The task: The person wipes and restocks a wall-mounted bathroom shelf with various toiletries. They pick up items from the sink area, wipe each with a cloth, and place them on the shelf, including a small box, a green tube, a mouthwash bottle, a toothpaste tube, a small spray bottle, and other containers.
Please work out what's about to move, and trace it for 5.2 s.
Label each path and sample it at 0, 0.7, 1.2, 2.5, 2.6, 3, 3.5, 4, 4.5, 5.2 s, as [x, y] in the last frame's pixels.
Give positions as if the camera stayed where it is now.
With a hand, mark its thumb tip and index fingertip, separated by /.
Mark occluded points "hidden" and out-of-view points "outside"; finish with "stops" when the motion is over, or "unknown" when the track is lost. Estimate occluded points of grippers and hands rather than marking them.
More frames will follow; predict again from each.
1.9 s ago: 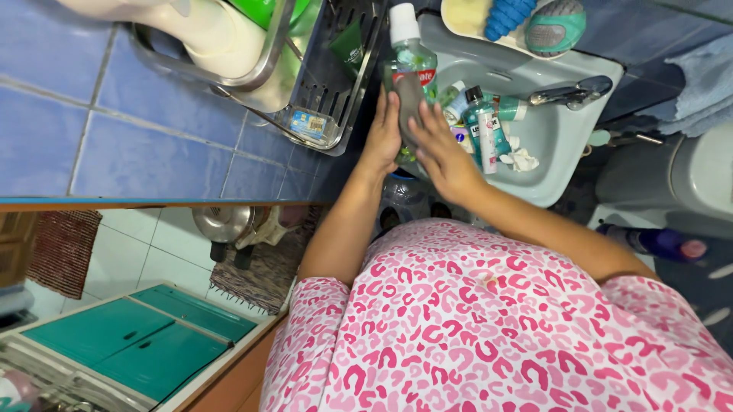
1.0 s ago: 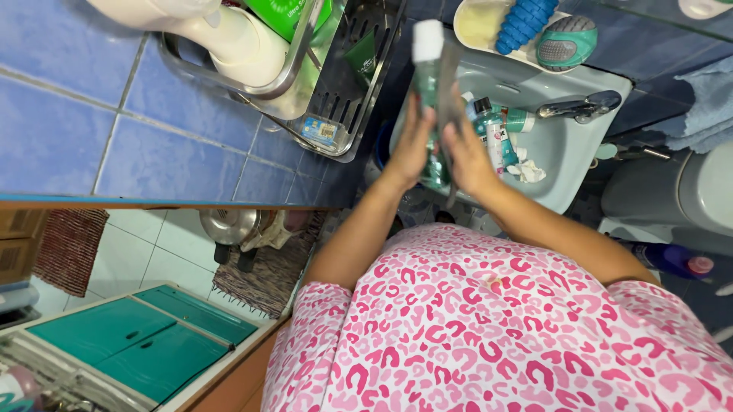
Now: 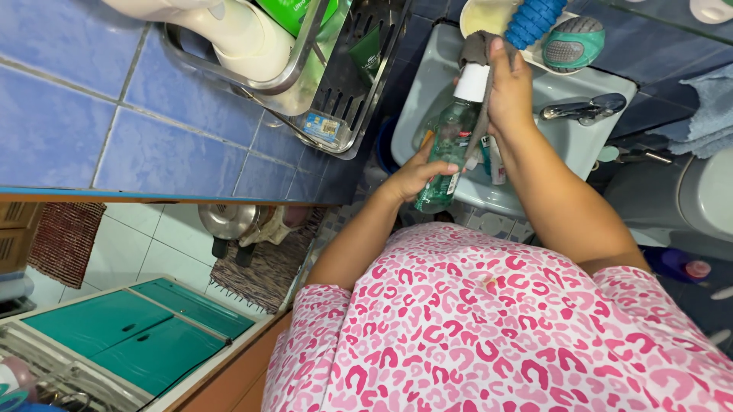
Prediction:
green Colgate mouthwash bottle: [454, 137] [433, 113] [440, 131] [443, 113] [442, 114] [419, 119] [428, 111] outside [359, 16] [364, 23]
gray cloth: [480, 63] [451, 132] [463, 90] [438, 104] [436, 100] [461, 172] [462, 154] stops
left hand: [452, 166]/[451, 131] [428, 114]/[424, 96] [455, 152]/[438, 108] [410, 118]/[428, 110] [409, 115]/[429, 106] [426, 131]/[405, 100] [429, 132]/[416, 95] [378, 79]/[349, 44] [363, 79]/[329, 45] [360, 78]/[325, 45]
right hand: [497, 44]/[482, 45] [439, 159]/[455, 123] [454, 116]/[464, 78] [437, 143]/[426, 118] [439, 138]/[429, 115] [472, 140]/[468, 144] [443, 100]/[448, 69] [414, 18]/outside outside outside

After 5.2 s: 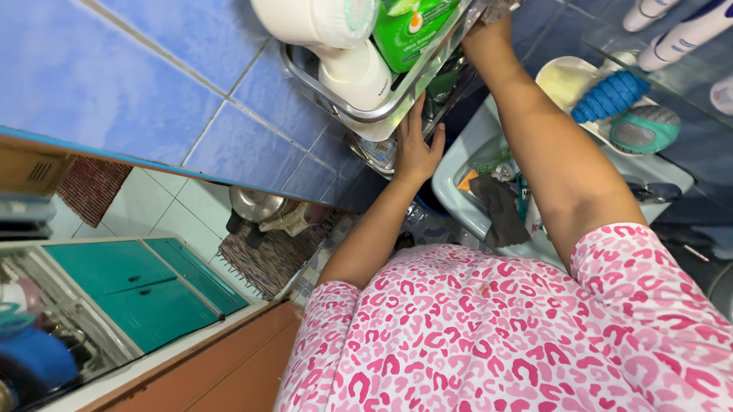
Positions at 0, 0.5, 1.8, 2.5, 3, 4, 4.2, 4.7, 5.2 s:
green Colgate mouthwash bottle: [448, 71] [475, 56] stops
gray cloth: [500, 209] [500, 209] [505, 203] [464, 169] [457, 162] [498, 145] [490, 158] [507, 143] [530, 140]
slim white and pink tube: [533, 215] [533, 215] [472, 180] [460, 192] [451, 196] [482, 168] [486, 138] [503, 123] [507, 158]
left hand: [441, 128]/[420, 91] [446, 136]/[434, 109] [474, 166]/[487, 169] [449, 169]/[478, 168] [431, 171]/[464, 169] [479, 143]/[492, 156] [466, 140]/[488, 133] [503, 149]/[502, 124] [497, 151]/[516, 144]
right hand: [460, 13]/[459, 13] [494, 131]/[507, 100] [507, 207]/[519, 183] [466, 182]/[467, 178] [453, 179]/[456, 172] [497, 153]/[506, 129] [482, 189]/[482, 163] [515, 165]/[520, 137] [541, 146]/[543, 117]

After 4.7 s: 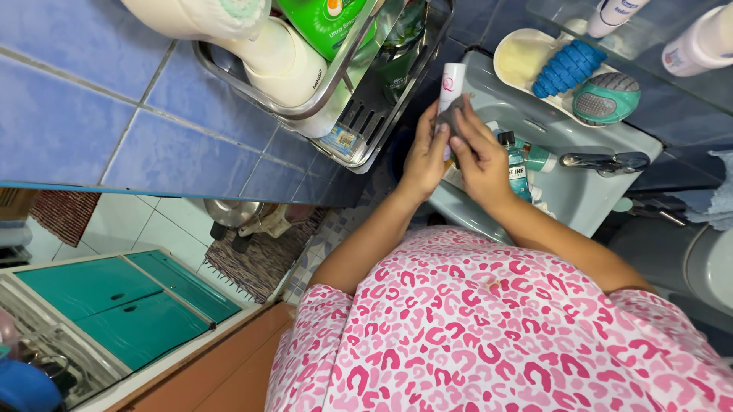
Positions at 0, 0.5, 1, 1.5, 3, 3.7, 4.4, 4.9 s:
gray cloth: [451, 120] [471, 115] [458, 129] [448, 139] [401, 109] [387, 112] [490, 153] [543, 191]
slim white and pink tube: [449, 101] [460, 136] [449, 133] [441, 138] outside [412, 15] [429, 15] [429, 15]
left hand: [445, 127]/[443, 102] [445, 130]/[464, 120] [439, 129]/[453, 106] [427, 131]/[449, 115] [424, 126]/[405, 89] [405, 128]/[391, 95] [445, 146]/[435, 125] [466, 161]/[459, 155]
right hand: [457, 142]/[457, 113] [477, 120]/[474, 90] [461, 137]/[456, 115] [448, 133]/[444, 109] outside outside [494, 148]/[492, 140] [556, 183]/[552, 177]

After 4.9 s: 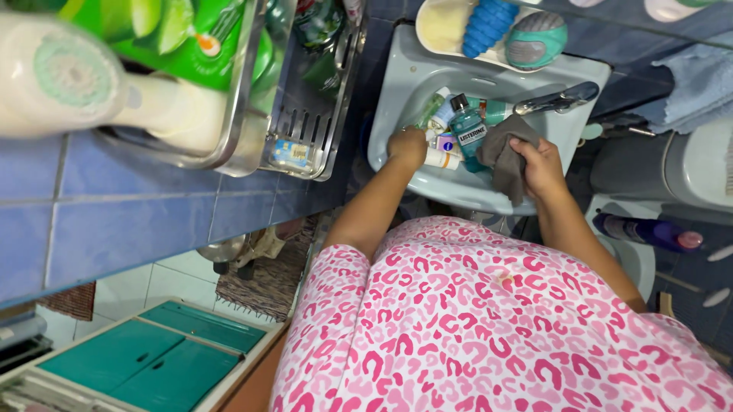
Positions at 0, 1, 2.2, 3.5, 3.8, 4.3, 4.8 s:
gray cloth: [505, 153] [466, 137] [425, 147] [426, 130] [410, 120] [410, 131] [392, 122]
small spray bottle with pale blue label: [443, 114] [419, 132] [405, 117] [412, 137] stops
left hand: [427, 143]/[419, 138] [389, 118]/[391, 116] [393, 127]/[405, 119] [411, 146]/[396, 108] [429, 169]/[402, 120] [387, 136]/[398, 123] [383, 129]/[396, 115]
right hand: [515, 142]/[510, 137] [467, 140]/[471, 129] [424, 132]/[423, 122] [425, 121]/[417, 100] [409, 121]/[408, 107] [415, 119]/[405, 99] [398, 132]/[388, 113]

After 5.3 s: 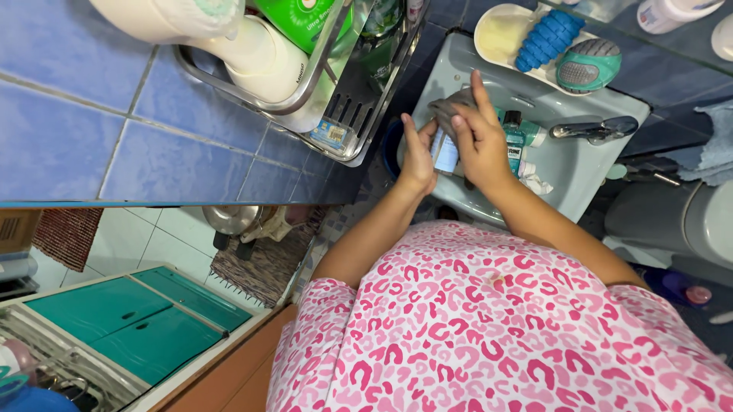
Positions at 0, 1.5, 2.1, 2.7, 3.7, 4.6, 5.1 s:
gray cloth: [451, 114] [458, 116] [460, 102] [440, 145] [460, 86] [440, 53] [480, 117]
small spray bottle with pale blue label: [446, 147] [448, 139] [453, 147] [431, 126] [440, 74] [405, 21] [405, 20]
left hand: [403, 117]/[453, 112] [432, 118]/[447, 104] [436, 123]/[453, 114] [411, 112]/[433, 107] [410, 91]/[417, 79] [401, 101]/[405, 90] [420, 107]/[422, 99]
right hand: [457, 122]/[447, 107] [456, 129]/[451, 109] [458, 117]/[451, 99] [442, 162]/[433, 147] [438, 54]/[449, 50] outside [464, 86]/[472, 83]

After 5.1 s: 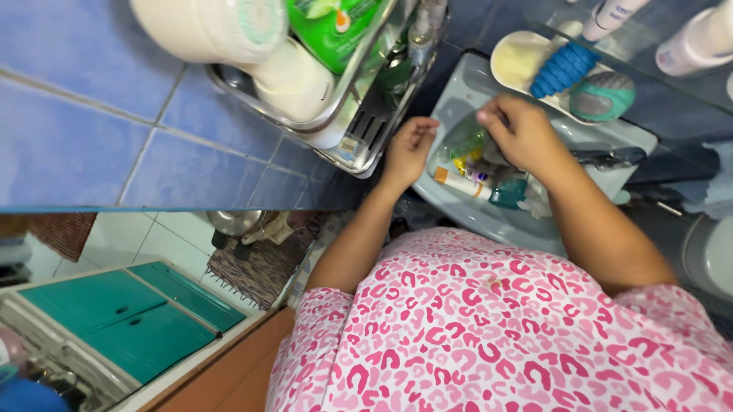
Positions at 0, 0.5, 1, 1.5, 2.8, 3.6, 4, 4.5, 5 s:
gray cloth: [495, 149] [534, 214] [549, 212] [556, 207] [475, 162] [470, 160] [461, 193] [455, 192] [453, 205]
teal Listerine mouthwash bottle: [510, 189] [510, 189] [510, 189] [527, 173] [468, 171] [463, 160] [457, 150] [451, 146] [457, 137]
left hand: [434, 133]/[437, 125] [461, 161]/[470, 142] [525, 175]/[517, 153] [533, 176]/[522, 152] [465, 184]/[466, 163] [431, 148]/[466, 146] [435, 139]/[456, 134] [425, 142]/[439, 133] [434, 146]/[463, 144]
right hand: [481, 119]/[488, 115] [543, 178]/[541, 182] [560, 197]/[571, 181] [572, 200]/[569, 190] [445, 182]/[445, 162] [467, 196]/[447, 166] [470, 207]/[446, 185] [480, 199]/[464, 159] [468, 203]/[461, 162]

